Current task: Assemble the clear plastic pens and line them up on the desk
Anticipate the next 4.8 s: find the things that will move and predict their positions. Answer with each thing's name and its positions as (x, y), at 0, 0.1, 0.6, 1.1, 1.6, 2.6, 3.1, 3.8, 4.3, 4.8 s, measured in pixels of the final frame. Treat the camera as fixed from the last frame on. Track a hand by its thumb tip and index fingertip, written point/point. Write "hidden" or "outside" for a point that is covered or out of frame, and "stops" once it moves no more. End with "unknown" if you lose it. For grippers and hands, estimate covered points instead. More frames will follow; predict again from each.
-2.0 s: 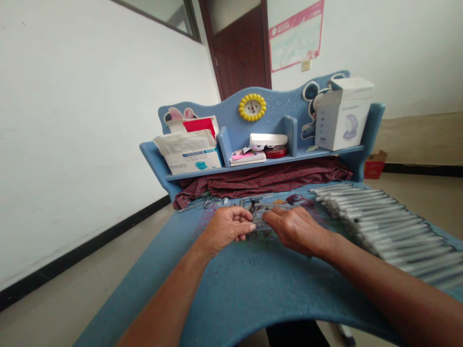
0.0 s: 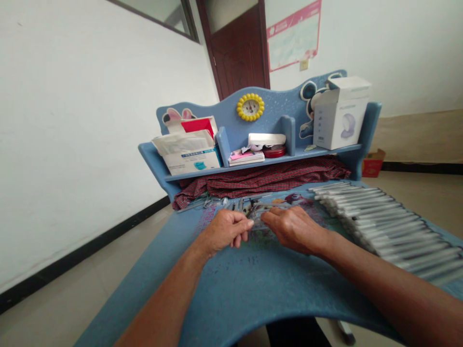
clear plastic pen: (260, 223) (261, 223) (260, 222) (261, 224) (261, 226) (261, 225) (262, 219) (265, 210) stops
left hand: (255, 223)/(248, 236) (255, 226)/(250, 234) (256, 222)/(249, 235) (255, 227)/(250, 233) (256, 230)/(251, 229) (255, 227)/(251, 233) (250, 220)/(246, 227) (233, 212)/(228, 222) (226, 222)/(222, 229) (237, 226)/(234, 231)
right hand: (274, 223)/(269, 226) (274, 224)/(269, 226) (275, 224)/(269, 226) (275, 225)/(269, 228) (275, 226)/(270, 228) (275, 225)/(270, 228) (275, 222)/(275, 223) (276, 215)/(278, 217) stops

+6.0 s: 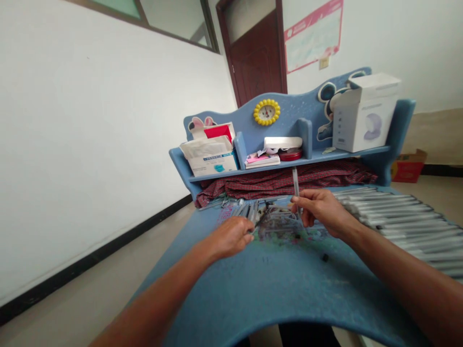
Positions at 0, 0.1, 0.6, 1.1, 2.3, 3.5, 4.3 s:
clear plastic pen: (297, 193) (295, 193) (291, 200) (292, 202) (287, 215) (285, 220) (287, 213)
clear pen cap: (222, 244) (222, 244) (222, 244) (219, 239) (269, 232) (267, 234) (272, 224)
left hand: (252, 238)/(253, 242) (229, 240)/(231, 246) (212, 248)/(219, 252) (218, 243)/(220, 247) (269, 238)/(270, 239) (265, 239)/(264, 245) (266, 229)/(264, 239)
right hand: (291, 199)/(294, 210) (289, 201)/(293, 213) (283, 211)/(287, 222) (283, 210)/(285, 211) (277, 213)/(276, 218) (271, 220)/(273, 227) (292, 218)/(287, 219)

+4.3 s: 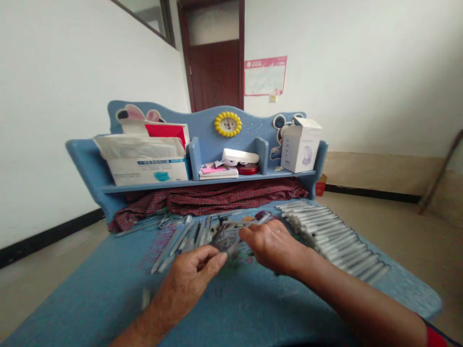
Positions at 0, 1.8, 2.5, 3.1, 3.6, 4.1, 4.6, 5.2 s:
clear plastic pen: (247, 234) (363, 295) hidden hidden hidden hidden hidden hidden
clear plastic pen barrel: (225, 220) (225, 220) (227, 220) (227, 231) (248, 210) (251, 209) (248, 213) (224, 234)
left hand: (226, 258)/(221, 271) (222, 266)/(222, 278) (199, 256)/(197, 263) (203, 261)/(206, 262) (206, 260)/(206, 268) (210, 262)/(210, 271) (210, 261)/(211, 269) (219, 248)/(216, 252)
right hand: (254, 240)/(248, 242) (361, 279)/(348, 273) (243, 227)/(243, 224) (246, 238)/(243, 239) (249, 212)/(253, 213) (253, 210)/(256, 211) (249, 213)/(252, 216) (227, 234)/(230, 239)

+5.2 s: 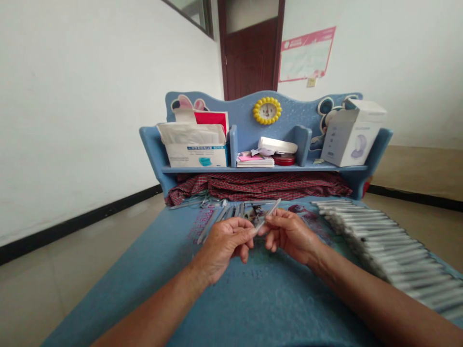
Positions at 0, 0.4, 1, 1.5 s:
clear plastic pen barrel: (268, 216) (271, 210) (281, 214) (288, 200)
small pen tip cone: (255, 231) (257, 227) (263, 218) (275, 197)
left hand: (258, 229)/(254, 232) (258, 230)/(255, 236) (264, 210)/(264, 227) (294, 246)/(293, 251)
right hand: (265, 218)/(267, 223) (266, 215)/(270, 223) (280, 215)/(280, 218) (287, 206)/(286, 209)

